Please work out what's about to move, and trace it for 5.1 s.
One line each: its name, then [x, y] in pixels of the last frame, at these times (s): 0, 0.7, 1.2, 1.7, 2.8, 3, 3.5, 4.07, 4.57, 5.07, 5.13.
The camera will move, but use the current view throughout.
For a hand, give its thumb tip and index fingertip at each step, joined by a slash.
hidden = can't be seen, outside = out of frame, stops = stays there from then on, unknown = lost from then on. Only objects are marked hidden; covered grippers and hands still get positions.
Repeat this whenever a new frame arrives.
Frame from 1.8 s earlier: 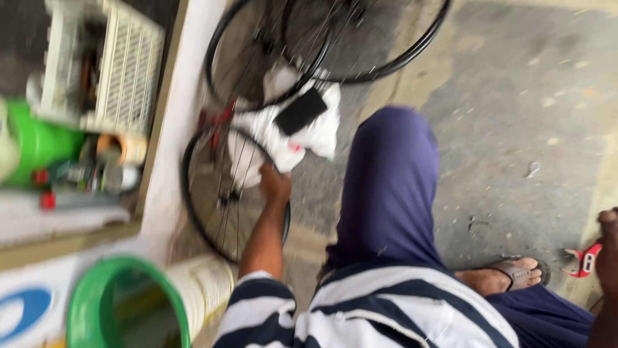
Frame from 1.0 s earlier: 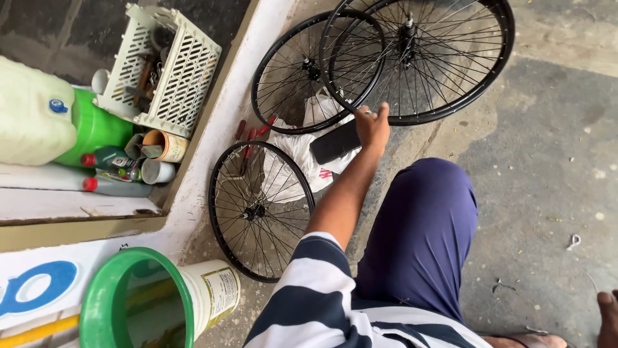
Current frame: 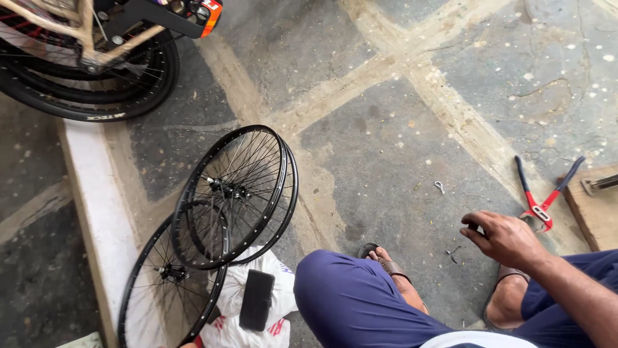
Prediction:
black spoked bicycle wheel: [174, 274] [144, 321] [561, 186] outside [579, 269] [572, 275] [565, 293] [543, 250] outside [575, 256] [567, 261]
left hand: [148, 321]/[147, 332] [49, 253]/[43, 257] [287, 172]/[280, 173] [415, 211]/[413, 204] [507, 267]/[497, 217] [496, 270]/[490, 232] [483, 252]/[449, 192] [483, 265]/[475, 206] [461, 267]/[445, 213] [475, 257]/[446, 202] [475, 252]/[446, 200]
right hand: [463, 233]/[466, 223] [481, 213]/[471, 203] [491, 188]/[490, 177] [475, 196]/[478, 183] [463, 186]/[455, 181] [465, 181]/[457, 181] [462, 191]/[459, 182] [475, 161]/[465, 170] [491, 158]/[472, 166] [482, 154]/[473, 165] [477, 157]/[469, 168]

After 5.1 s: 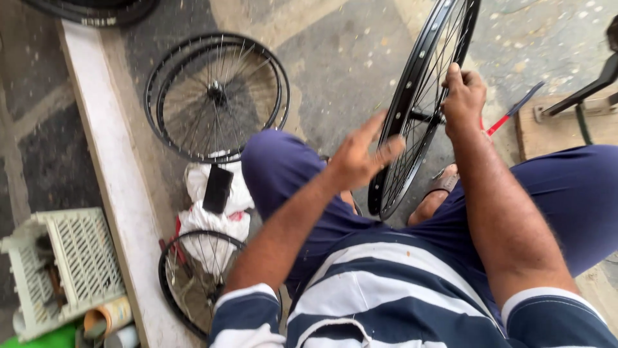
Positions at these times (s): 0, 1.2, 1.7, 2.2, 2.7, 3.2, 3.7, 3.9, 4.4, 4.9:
black spoked bicycle wheel: [423, 112] [371, 148] [366, 149] [369, 147] [361, 138] [372, 131] [390, 110] [386, 114] [384, 111] [391, 122]
small round metal spoke wrench: hidden hidden hidden hidden hidden hidden hidden hidden [380, 106] [357, 139]
right hand: [453, 65]/[446, 79] [366, 134]/[364, 120] [352, 130]/[356, 127] [351, 136]/[362, 125] [361, 121]/[369, 111] [378, 107]/[380, 106] [378, 113]/[362, 140] [366, 122]/[347, 134] [377, 113]/[378, 101] [353, 154]/[359, 142]

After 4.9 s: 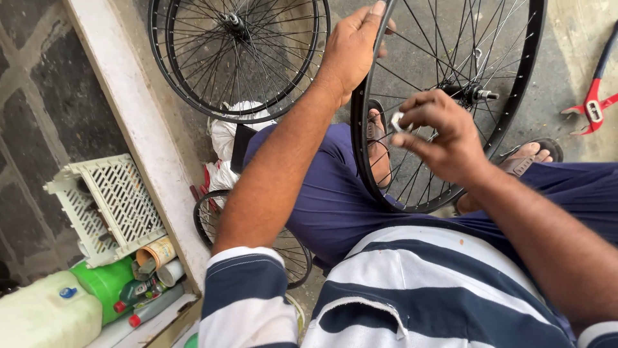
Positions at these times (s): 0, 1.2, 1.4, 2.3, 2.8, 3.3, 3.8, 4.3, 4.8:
small round metal spoke wrench: [400, 122] [374, 139] [372, 138] [377, 150] [374, 150] [375, 152] [383, 130] [379, 137] [379, 134]
left hand: [381, 3]/[394, 28] [399, 18]/[376, 39] [398, 19]/[378, 42] [397, 24]/[377, 46] [392, 26]/[374, 50] [389, 27]/[382, 30] [403, 41]/[387, 11] [407, 31]/[388, 30] [406, 29]/[390, 16]
right hand: [393, 143]/[403, 128] [380, 154]/[376, 140] [372, 150]/[369, 137] [376, 166]/[370, 137] [380, 162]/[374, 149] [376, 168]/[369, 148] [384, 144]/[382, 131] [373, 150]/[375, 122] [376, 153]/[372, 124]

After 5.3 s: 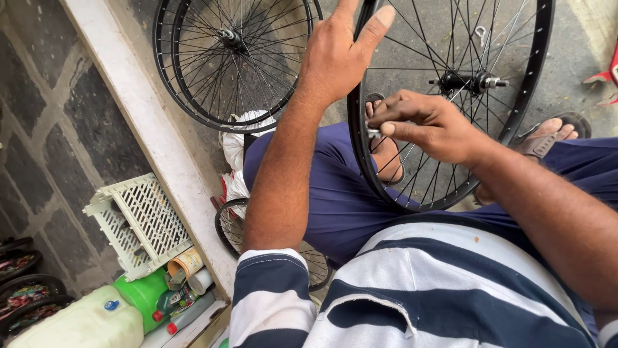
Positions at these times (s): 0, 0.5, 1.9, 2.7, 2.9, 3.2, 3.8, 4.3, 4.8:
black spoked bicycle wheel: [460, 83] [469, 89] [477, 89] stops
small round metal spoke wrench: [375, 130] [397, 115] [386, 121] [386, 108] [383, 107] [387, 117] [385, 110] stops
left hand: [385, 17]/[371, 3] [390, 45]/outside [401, 37]/[389, 8] [390, 56]/[388, 9] [393, 57]/[389, 11] [395, 58]/[392, 12] [396, 55]/[388, 15] stops
right hand: [381, 139]/[370, 123] [400, 135]/[400, 118] [381, 131]/[385, 106] [392, 122]/[392, 104] [389, 109]/[382, 101] [385, 126]/[384, 105] [387, 122]/[384, 107] [397, 117]/[390, 108] [389, 127]/[386, 109]

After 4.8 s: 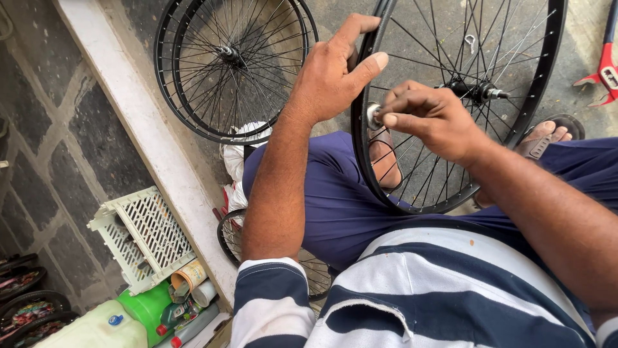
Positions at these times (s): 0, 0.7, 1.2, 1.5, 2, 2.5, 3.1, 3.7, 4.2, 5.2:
left hand: [384, 60]/[375, 24] [385, 58]/[377, 22] [385, 44]/[375, 20] [391, 27]/outside [377, 64]/[370, 27] [379, 65]/[373, 26] [379, 68]/[371, 30] stops
right hand: [382, 130]/[378, 113] [373, 134]/[371, 103] [371, 135]/[366, 103] [376, 142]/[376, 126] [377, 111]/[374, 98] [375, 129]/[369, 95] [378, 121]/[372, 101] [370, 125]/[372, 99] [372, 131]/[368, 105] [374, 125]/[379, 106]

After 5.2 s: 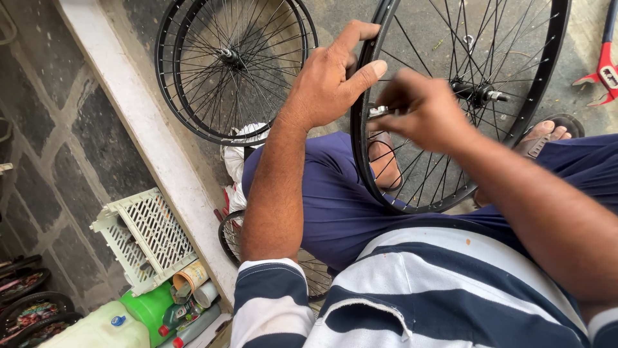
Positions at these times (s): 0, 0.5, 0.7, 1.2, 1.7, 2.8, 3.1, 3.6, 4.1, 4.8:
small round metal spoke wrench: [378, 112] [375, 113] [373, 110] [388, 132] [377, 113] [377, 122] [379, 118] [376, 122] [374, 115] [369, 130]
left hand: [381, 69]/[374, 30] [381, 68]/[374, 31] [382, 64]/[373, 34] [371, 91]/[369, 11] [381, 77]/[374, 14] [381, 75]/[376, 17] [380, 74]/[375, 17] [379, 74]/[372, 17] [377, 73]/[370, 16] [381, 25]/[371, 9]
right hand: [374, 124]/[379, 105] [373, 131]/[370, 99] [381, 121]/[376, 108] [399, 150]/[392, 135] [389, 117]/[381, 109] [374, 134]/[372, 109] [376, 129]/[376, 112] [373, 138]/[371, 109] [383, 127]/[375, 110] [376, 138]/[372, 123]

